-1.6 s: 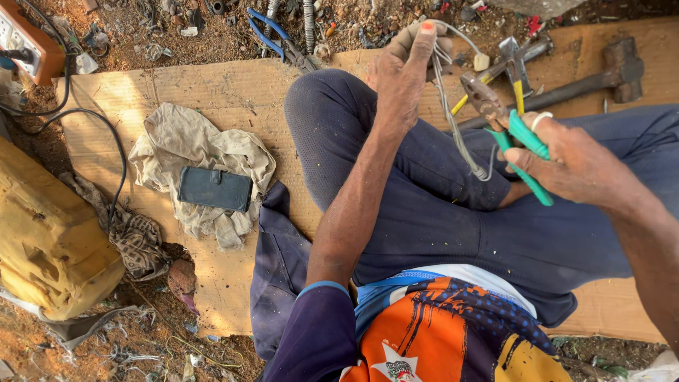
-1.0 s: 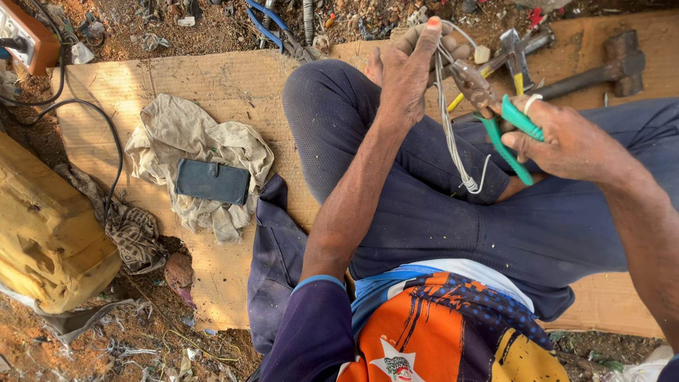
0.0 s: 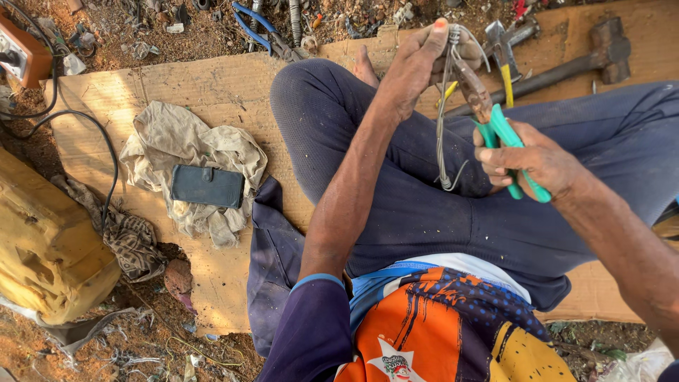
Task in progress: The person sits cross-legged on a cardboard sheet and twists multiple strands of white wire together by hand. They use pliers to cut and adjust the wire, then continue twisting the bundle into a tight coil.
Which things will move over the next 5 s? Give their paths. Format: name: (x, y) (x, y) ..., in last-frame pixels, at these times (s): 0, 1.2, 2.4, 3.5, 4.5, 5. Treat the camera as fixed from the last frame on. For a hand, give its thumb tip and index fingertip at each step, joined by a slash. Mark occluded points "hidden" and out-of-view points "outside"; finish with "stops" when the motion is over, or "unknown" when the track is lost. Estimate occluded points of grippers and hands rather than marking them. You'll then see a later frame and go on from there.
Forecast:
white wire bundle: (441, 106) (433, 74) (424, 56) (427, 48) (434, 49) (425, 57)
green-handled pliers: (488, 117) (493, 163) (482, 52) (449, 101) (447, 112) (456, 112)
left hand: (444, 31)/(465, 43) outside/(433, 7) outside/(418, 1) (412, 13)/(438, 20) (422, 24)/(446, 33) outside/(421, 8)
right hand: (483, 156)/(479, 145) (480, 212)/(476, 182) (474, 103)/(451, 53) (456, 129)/(439, 104) (439, 140)/(444, 135) (464, 146)/(434, 144)

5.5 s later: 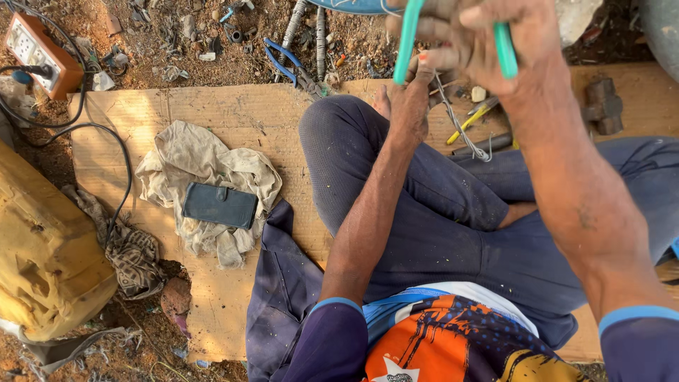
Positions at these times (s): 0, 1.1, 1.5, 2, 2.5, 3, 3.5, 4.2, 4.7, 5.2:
white wire bundle: (451, 111) (449, 89) (450, 92) (440, 91) (447, 89) (453, 100) (450, 101) (452, 104) (493, 93) (450, 73)
green-handled pliers: (456, 16) (471, 140) (473, 139) (490, 129) (518, 122) (541, 117) (566, 117) (552, 123) (595, 130) (624, 147)
left hand: (425, 61)/(438, 58) (437, 67)/(458, 68) (437, 67)/(458, 68) (412, 51)/(432, 49) (441, 68)/(445, 47) (432, 68)/(438, 43) (417, 60)/(425, 42) (411, 60)/(416, 43) (473, 104)/(474, 89) (477, 102)/(498, 86)
right hand: (466, 20)/outside (490, 168)/(459, 146) (485, 158)/(464, 141) (491, 157)/(479, 133) unknown

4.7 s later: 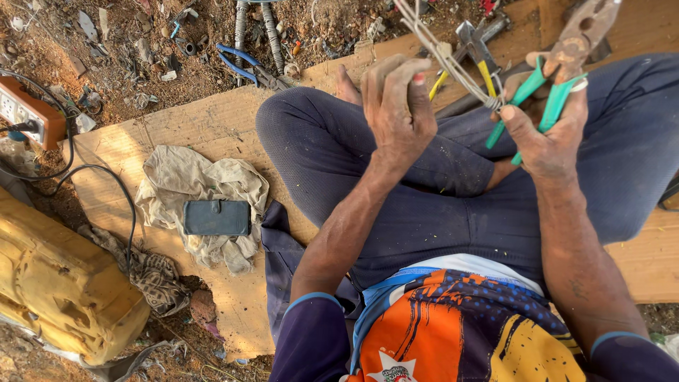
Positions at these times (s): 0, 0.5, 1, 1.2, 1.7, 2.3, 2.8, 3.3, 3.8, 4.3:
white wire bundle: (440, 55) (385, 47) (381, 56) (382, 57) (423, 63) (448, 60) (469, 51) (482, 46) (489, 49) (494, 49)
green-handled pliers: (559, 72) (590, 86) (527, 85) (511, 90) (493, 92) (456, 116) (436, 76) stops
left hand: (419, 74)/(417, 57) (419, 72)/(441, 48) (395, 81)/(425, 25) (401, 85)/(429, 25) (425, 84)/(450, 53) (441, 93)/(467, 74) (456, 98)/(467, 74) (466, 89)/(459, 82) (467, 91)/(462, 85) (462, 88)/(460, 80)
right hand: (501, 110)/(535, 71) (536, 108)/(562, 70) (511, 111)/(513, 75) (496, 116)/(498, 80) (476, 119)/(481, 95) (471, 73)/(468, 62) (470, 27)/(468, 33) (493, 22)/(492, 36) (498, 26)/(498, 41) (500, 50)/(507, 60)

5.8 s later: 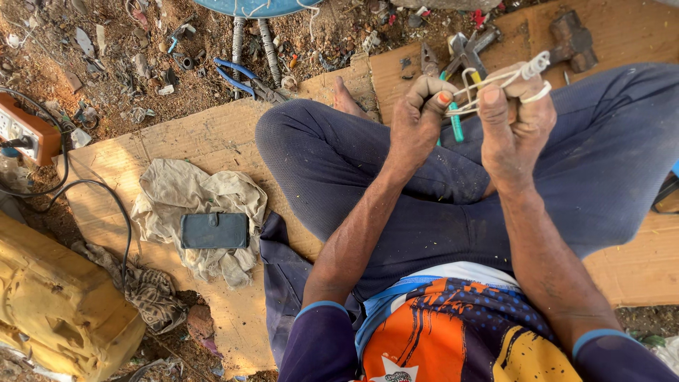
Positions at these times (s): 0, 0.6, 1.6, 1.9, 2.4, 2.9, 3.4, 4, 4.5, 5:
white wire bundle: (488, 89) (490, 127) (518, 82) (491, 85) (520, 76) (533, 84) (520, 72) (532, 63) (498, 66) (488, 63)
left hand: (450, 91)/(456, 97) (457, 111)/(461, 106) (450, 100)/(455, 80) (357, 108)/(362, 79) (385, 82)/(410, 70) (422, 116)/(440, 92) (411, 96)/(424, 77) (480, 102)/(480, 75) (468, 102)/(469, 84) (467, 97)/(459, 90)
right hand: (489, 91)/(489, 100) (476, 131)/(485, 128) (530, 84)/(522, 85) (532, 74)/(522, 77) (579, 72)/(565, 79) (588, 71)/(574, 85) (560, 70)/(554, 74) (528, 79)/(524, 88) (492, 89)/(493, 86) (476, 72)/(488, 76)

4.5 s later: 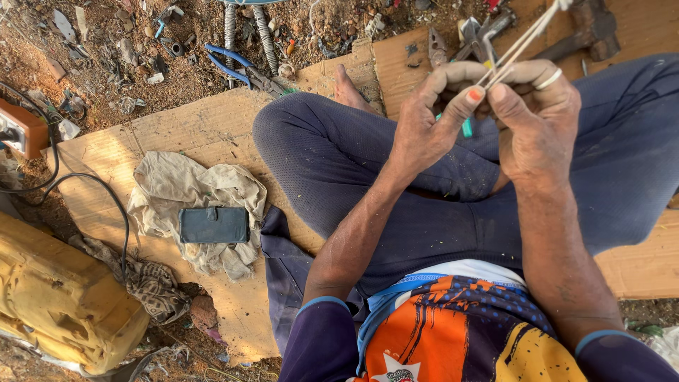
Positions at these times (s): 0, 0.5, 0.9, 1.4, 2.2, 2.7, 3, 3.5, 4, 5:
white wire bundle: (509, 58) (498, 54) (505, 51) (530, 69) (415, 25) (434, 39) (424, 44) (411, 72) (378, 39) (382, 26)
yellow-handled wire cutters: (475, 45) (475, 45) (475, 45) (475, 45) (475, 45) (479, 53) (543, 36) (572, 204) (500, 202) (480, 92)
left hand: (477, 98)/(477, 77) (475, 91)/(466, 83) (440, 82)/(445, 61) (467, 88)/(505, 99) (411, 71)/(418, 43) (439, 94)/(430, 35) (440, 68)/(439, 45) (428, 95)/(431, 70) (406, 57)/(408, 36) (414, 36)/(406, 22)
right hand: (503, 85)/(503, 80) (486, 65)/(499, 69) (534, 60)/(546, 48) (608, 38)/(621, 24) (501, 45)/(503, 49) (476, 74)/(493, 63) (535, 59)/(542, 66) (535, 196)/(508, 144) (499, 215)/(458, 166) (474, 134)/(463, 136)

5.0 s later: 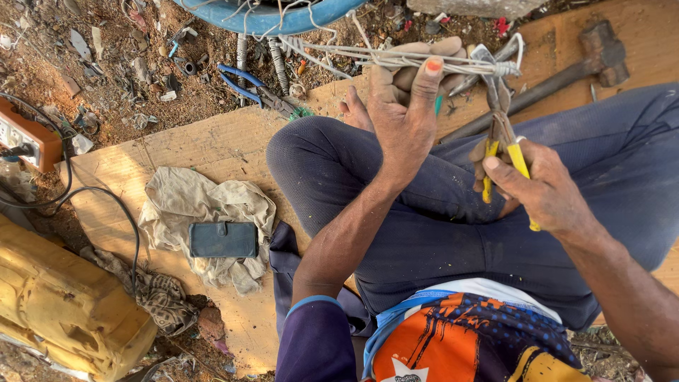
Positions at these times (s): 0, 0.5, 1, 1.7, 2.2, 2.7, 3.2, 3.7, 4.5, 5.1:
white wire bundle: (403, 58) (405, 67) (410, 69) (427, 101) (453, 91) (454, 47) (400, 45) (374, 68) (385, 78) (393, 108)
yellow-handled wire cutters: (501, 125) (503, 119) (504, 121) (504, 123) (499, 123) (479, 137) (485, 140) (537, 138) (500, 163) (495, 162)
left hand: (434, 70)/(426, 55) (438, 77)/(427, 64) (444, 78)/(434, 68) (462, 93)/(457, 83) (475, 91)/(476, 69) (468, 79)/(483, 69) (410, 57)/(429, 58) (383, 68)/(396, 70) (408, 92)/(419, 91) (423, 119)/(438, 122)
right hand: (492, 160)/(479, 161) (487, 154)/(486, 163) (486, 151)/(490, 168) (484, 141)/(480, 157) (475, 147)/(483, 161) (462, 158)/(471, 175) (470, 161)/(474, 180) (490, 192)/(480, 172) (484, 186)/(471, 203) (479, 183)/(480, 207)

